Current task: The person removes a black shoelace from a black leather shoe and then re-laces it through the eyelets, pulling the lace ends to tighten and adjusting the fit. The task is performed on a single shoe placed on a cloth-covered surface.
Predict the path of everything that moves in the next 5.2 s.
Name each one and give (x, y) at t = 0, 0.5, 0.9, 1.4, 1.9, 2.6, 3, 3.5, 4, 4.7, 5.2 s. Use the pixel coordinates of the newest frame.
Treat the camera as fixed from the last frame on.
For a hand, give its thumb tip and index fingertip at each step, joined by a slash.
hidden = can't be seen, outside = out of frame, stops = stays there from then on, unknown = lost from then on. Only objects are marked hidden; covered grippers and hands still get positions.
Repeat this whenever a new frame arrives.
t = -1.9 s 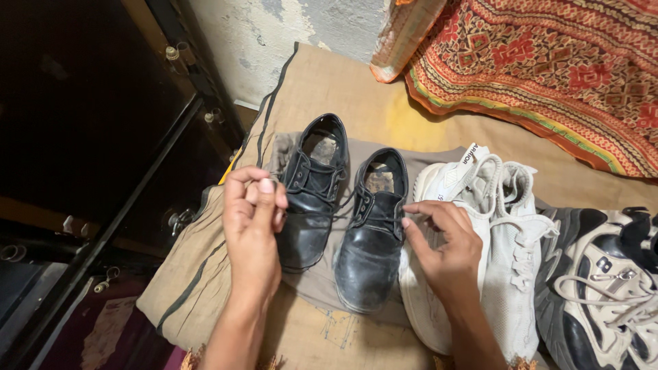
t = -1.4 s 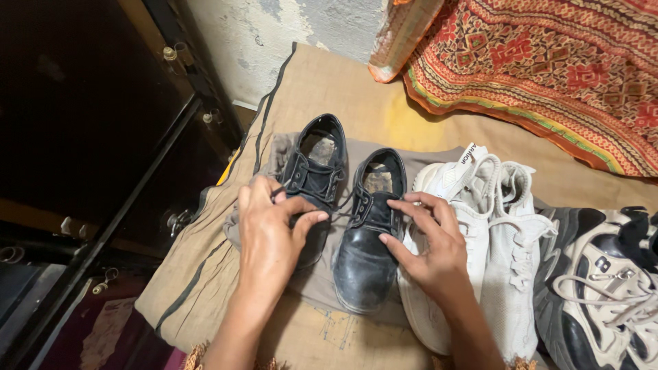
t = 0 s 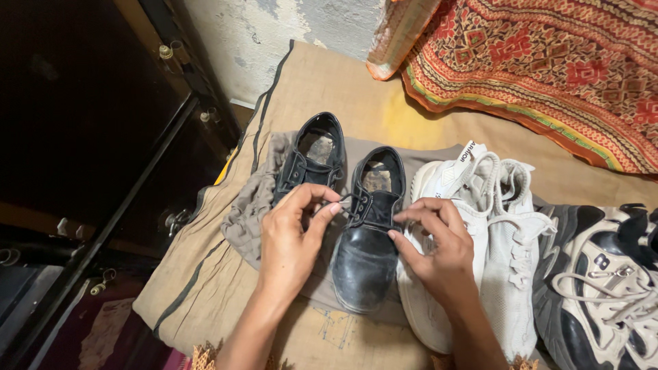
black shoelace: (362, 216) (367, 217) (370, 217) (370, 218) (370, 218) (372, 218) (373, 220) (376, 221) (365, 211) (370, 213) (388, 222)
left hand: (335, 205)/(331, 197) (342, 204)/(340, 198) (350, 206)/(348, 200) (340, 205)/(342, 199) (344, 205)/(344, 200) (352, 206)/(352, 199) (340, 211)/(351, 199) (362, 210)/(355, 204) (354, 212)/(352, 207) (341, 198)/(339, 186) (379, 233)/(381, 194)
right hand: (393, 236)/(399, 217) (405, 230)/(404, 218) (411, 224)/(409, 217) (408, 223)/(408, 216) (410, 223)/(408, 215) (409, 224)/(408, 215) (409, 224)/(408, 215) (400, 224)/(398, 214) (372, 220)/(375, 205) (397, 226)/(401, 219) (408, 232)/(407, 225)

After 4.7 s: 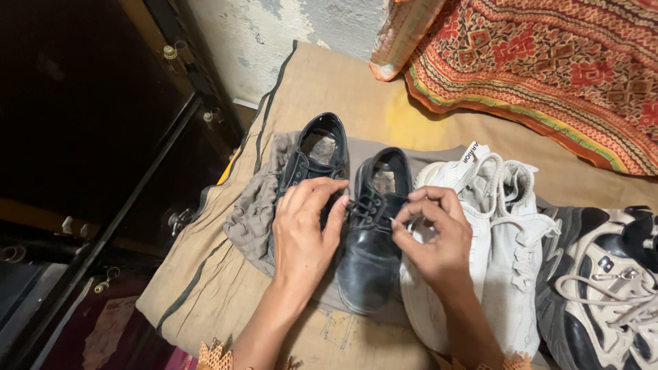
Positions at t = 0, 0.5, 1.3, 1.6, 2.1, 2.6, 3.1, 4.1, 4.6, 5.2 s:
black shoelace: (372, 214) (390, 223) (440, 214) (443, 211) (444, 211) (414, 225) (388, 208) (399, 221) (401, 221) (415, 215)
left hand: (343, 199)/(341, 186) (380, 233)/(383, 194) (357, 219)/(364, 187) (355, 218)/(361, 188) (383, 218)/(386, 187) (421, 224)/(424, 215) (376, 203)/(372, 196) (391, 222)/(388, 215) (392, 224)/(389, 217) (369, 212)/(370, 197)
right hand: (399, 227)/(402, 219) (409, 232)/(408, 225) (562, 229)/(553, 225) (583, 219)/(577, 221) (555, 213)/(547, 218) (439, 226)/(439, 219) (406, 223)/(410, 217) (408, 227)/(409, 215) (413, 225)/(410, 209) (481, 208)/(472, 209)

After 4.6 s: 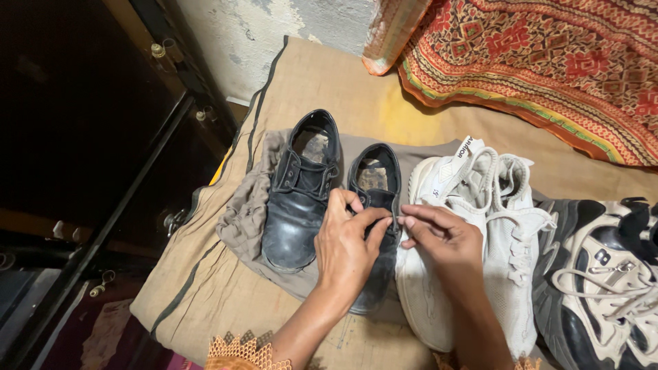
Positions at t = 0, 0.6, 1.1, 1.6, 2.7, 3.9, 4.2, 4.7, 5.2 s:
black shoelace: (397, 219) (411, 212) (436, 208) (450, 201) (449, 192) (408, 219) (407, 217) (401, 213) (396, 213)
left hand: (387, 221)/(384, 214) (363, 210)/(364, 195) (346, 204)/(348, 187) (363, 223)/(366, 185) (410, 232)/(398, 184) (359, 210)/(356, 197) (374, 218)/(373, 210) (382, 223)/(384, 212) (383, 213)/(381, 199)
right hand: (408, 222)/(406, 206) (477, 203)/(468, 204) (549, 185)/(540, 189) (588, 178)/(574, 185) (513, 179)/(540, 153) (426, 206)/(430, 195) (416, 209)/(418, 196) (409, 213)/(411, 203) (397, 213)/(401, 200)

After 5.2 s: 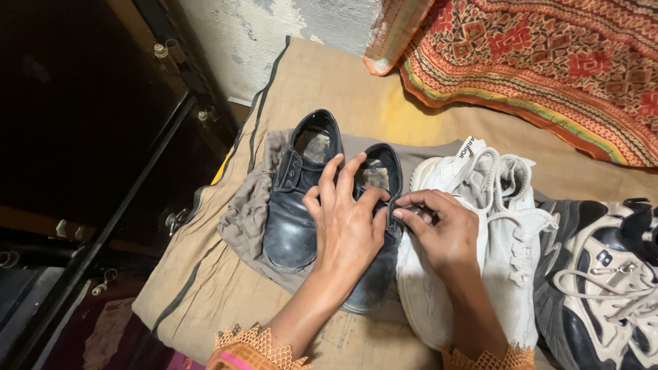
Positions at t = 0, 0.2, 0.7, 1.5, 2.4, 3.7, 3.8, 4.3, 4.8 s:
black shoelace: (398, 214) (404, 218) (403, 215) (413, 181) (415, 181) (376, 204) (377, 203) (380, 204) (387, 200)
left hand: (384, 214)/(382, 200) (385, 212)/(382, 203) (382, 190)/(378, 181) (344, 178)/(348, 168) (365, 192)/(360, 188) (359, 193)/(351, 193) (356, 193)/(350, 192) (362, 186)/(356, 185) (379, 189)/(371, 182)
right hand: (399, 214)/(402, 201) (402, 218)/(405, 196) (407, 207)/(405, 189) (444, 137)/(445, 139) (463, 134)/(457, 134) (386, 204)/(388, 186) (385, 204)/(388, 186) (397, 191)/(395, 183) (400, 194)/(399, 180)

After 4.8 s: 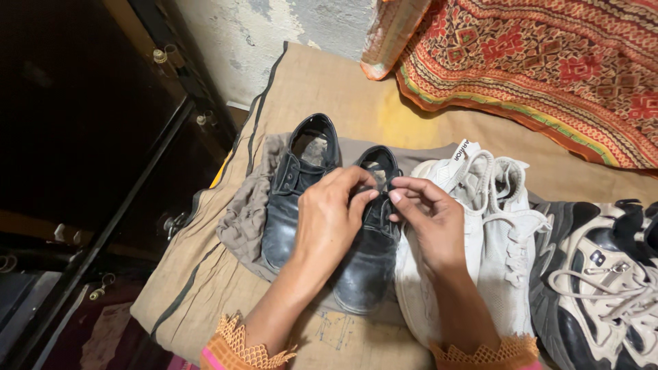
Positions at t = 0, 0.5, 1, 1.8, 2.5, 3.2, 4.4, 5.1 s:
left hand: (374, 190)/(367, 184) (381, 189)/(380, 179) (373, 219)/(373, 168) (395, 191)/(402, 172) (365, 191)/(378, 177) (365, 188)/(362, 180) (379, 192)/(369, 181) (373, 192)/(362, 183)
right hand: (395, 196)/(394, 182) (374, 206)/(374, 194) (384, 195)/(376, 187) (385, 201)/(392, 184) (390, 192)/(384, 184) (394, 198)/(388, 187) (377, 227)/(381, 217) (375, 215)/(382, 206)

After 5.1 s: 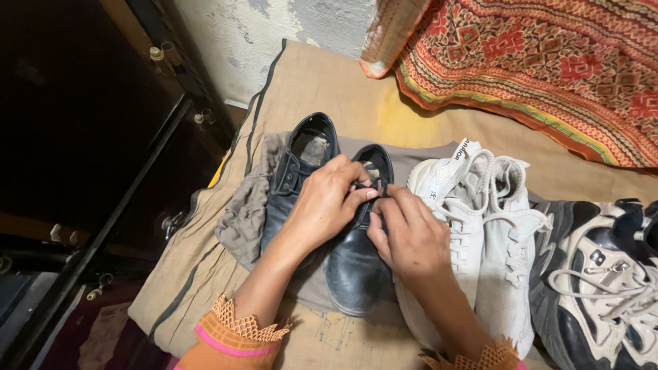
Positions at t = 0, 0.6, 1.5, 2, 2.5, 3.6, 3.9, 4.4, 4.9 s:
black shoelace: (377, 195) (381, 197) (390, 192) (379, 200) (374, 205) (370, 205) (371, 207) (375, 210) (376, 217)
left hand: (373, 193)/(362, 184) (377, 195)/(363, 186) (368, 202)/(367, 192) (370, 206)/(365, 189) (368, 202)/(363, 188) (368, 190)/(361, 182) (368, 191)/(362, 183) (367, 183)/(363, 178) (363, 181)/(359, 178)
right hand: (375, 216)/(382, 207) (388, 214)/(389, 193) (400, 180)/(397, 178) (389, 198)/(390, 185) (377, 208)/(378, 200) (378, 209)/(380, 203) (383, 210)/(390, 205) (398, 219)/(395, 208) (392, 232)/(391, 223)

